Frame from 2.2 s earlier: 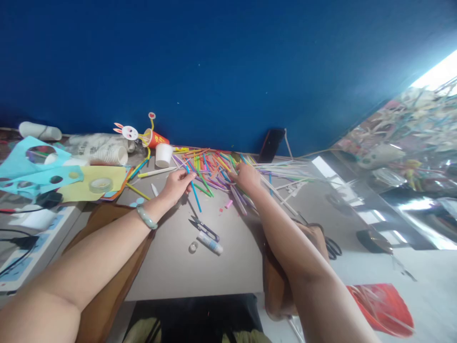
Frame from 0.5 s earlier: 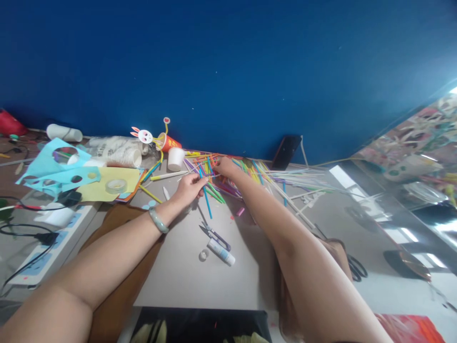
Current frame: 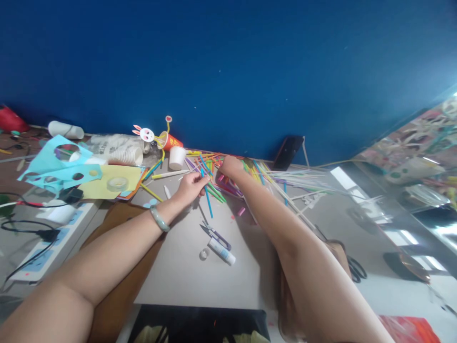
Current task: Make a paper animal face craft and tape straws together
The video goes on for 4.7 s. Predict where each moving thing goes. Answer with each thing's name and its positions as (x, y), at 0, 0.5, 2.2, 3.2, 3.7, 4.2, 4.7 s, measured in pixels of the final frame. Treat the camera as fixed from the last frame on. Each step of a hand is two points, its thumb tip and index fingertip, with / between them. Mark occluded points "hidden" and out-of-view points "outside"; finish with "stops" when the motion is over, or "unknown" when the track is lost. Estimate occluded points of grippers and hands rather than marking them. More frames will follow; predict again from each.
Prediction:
short orange straw piece: hidden (226, 177) (204, 175) (213, 180) (214, 181) (213, 181) (213, 190)
left hand: (211, 177)/(205, 186) (211, 176)/(205, 185) (209, 174)/(204, 181) (215, 180)/(208, 185) (218, 183)/(212, 186) (220, 186)/(214, 189) (215, 182)/(211, 185)
right hand: (219, 174)/(223, 169) (218, 170)/(224, 172) (213, 175)/(216, 179) (215, 187)/(221, 190) (214, 192)/(217, 194) (213, 192)/(220, 198) (225, 174)/(224, 186)

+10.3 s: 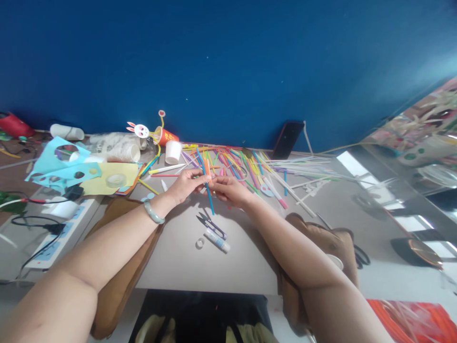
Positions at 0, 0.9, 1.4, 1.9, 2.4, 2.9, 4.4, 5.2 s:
blue straw: (207, 185) (209, 188) (209, 177) (207, 181) (203, 181) (203, 181) (201, 199) (206, 186)
short orange straw piece: (208, 172) (203, 175) (206, 185) (206, 183) (201, 184) (201, 186) (203, 201) (208, 186)
left hand: (214, 176)/(209, 182) (198, 158)/(195, 167) (205, 164)/(201, 171) (207, 168)/(206, 175) (207, 167)/(203, 175) (210, 170)/(205, 176) (215, 179)/(212, 182) (209, 174)/(209, 169)
right hand: (208, 184)/(211, 189) (208, 187)/(211, 191) (211, 178)/(214, 181) (207, 181)/(208, 185) (205, 181)/(205, 186) (202, 185)/(201, 190) (213, 172)/(216, 178) (221, 163)/(224, 170)

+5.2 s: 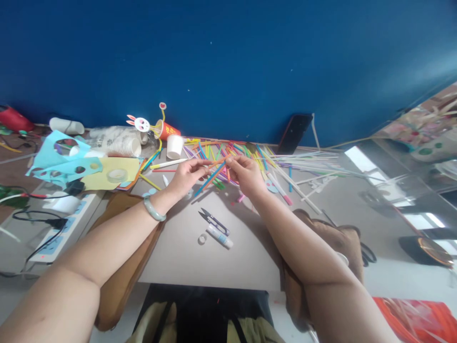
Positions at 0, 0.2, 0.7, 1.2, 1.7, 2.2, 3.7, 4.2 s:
blue straw: (208, 182) (210, 180) (213, 185) (213, 190) (214, 190) (215, 188) (214, 195) (215, 189)
short orange straw piece: (211, 182) (212, 182) (214, 187) (217, 191) (216, 192) (216, 189) (216, 195) (215, 195)
short orange straw piece: (214, 169) (213, 173) (212, 182) (210, 192) (211, 192) (199, 176) (215, 182) (211, 194)
left hand: (212, 169)/(212, 164) (215, 173)/(214, 170) (218, 183)/(217, 179) (221, 187)/(215, 189) (220, 181)/(218, 190) (207, 164)/(208, 161) (223, 180)/(218, 188) (224, 179)/(221, 185)
right hand: (225, 158)/(227, 165) (224, 158)/(226, 166) (223, 161)/(225, 166) (219, 166)/(224, 170) (217, 167)/(224, 173) (221, 162)/(226, 168) (218, 167)/(225, 172) (223, 159)/(222, 170)

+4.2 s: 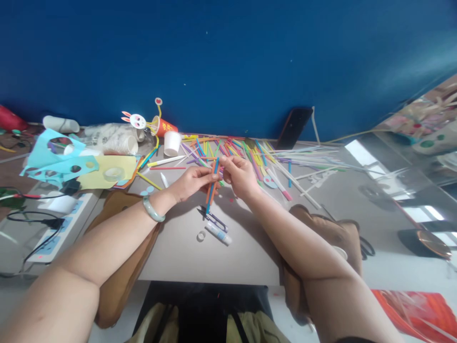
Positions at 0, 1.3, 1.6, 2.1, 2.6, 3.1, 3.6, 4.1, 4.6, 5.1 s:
short orange straw piece: (213, 192) (210, 189) (210, 189) (210, 190) (210, 191) (207, 190) (205, 192) stops
right hand: (221, 155)/(220, 166) (215, 163)/(215, 168) (214, 164)/(214, 168) (214, 163)/(213, 168) (213, 166)/(213, 169) (213, 165)/(216, 170) (213, 165)/(211, 168) (212, 167)/(212, 170) (213, 166)/(213, 170) (211, 167)/(216, 174)

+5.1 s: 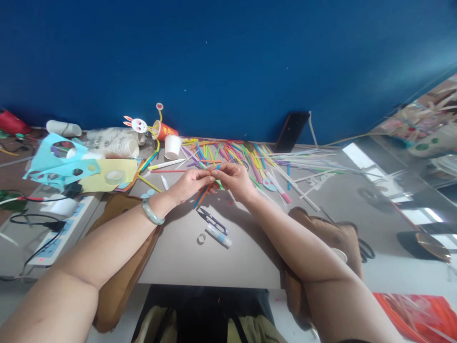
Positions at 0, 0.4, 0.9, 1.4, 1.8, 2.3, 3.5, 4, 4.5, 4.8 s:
blue straw: (206, 189) (204, 177) (205, 175) (205, 177) (206, 177) (205, 178) (185, 163) (183, 162) (182, 160) (193, 179)
short orange straw piece: (204, 195) (203, 185) (208, 170) (208, 171) (208, 171) hidden (185, 169) (182, 169) (180, 165) (192, 181)
clear tape roll: hidden hidden hidden hidden hidden hidden (181, 194) (181, 194) (202, 169) (211, 169)
left hand: (217, 177)/(219, 183) (213, 166)/(216, 169) (211, 165)/(216, 168) (211, 164)/(216, 165) (211, 164)/(217, 168) (210, 164)/(213, 170) (189, 145)/(189, 149) (186, 144)/(187, 147) (186, 142)/(187, 147) (199, 156)/(204, 160)
right hand: (211, 170)/(216, 177) (206, 175)/(205, 170) (199, 183)/(199, 190) (199, 184)/(199, 192) (199, 185)/(200, 193) (198, 186)/(200, 194) (336, 180)/(335, 188) (202, 201)/(192, 196) (204, 180)/(204, 174) (216, 178)/(215, 173)

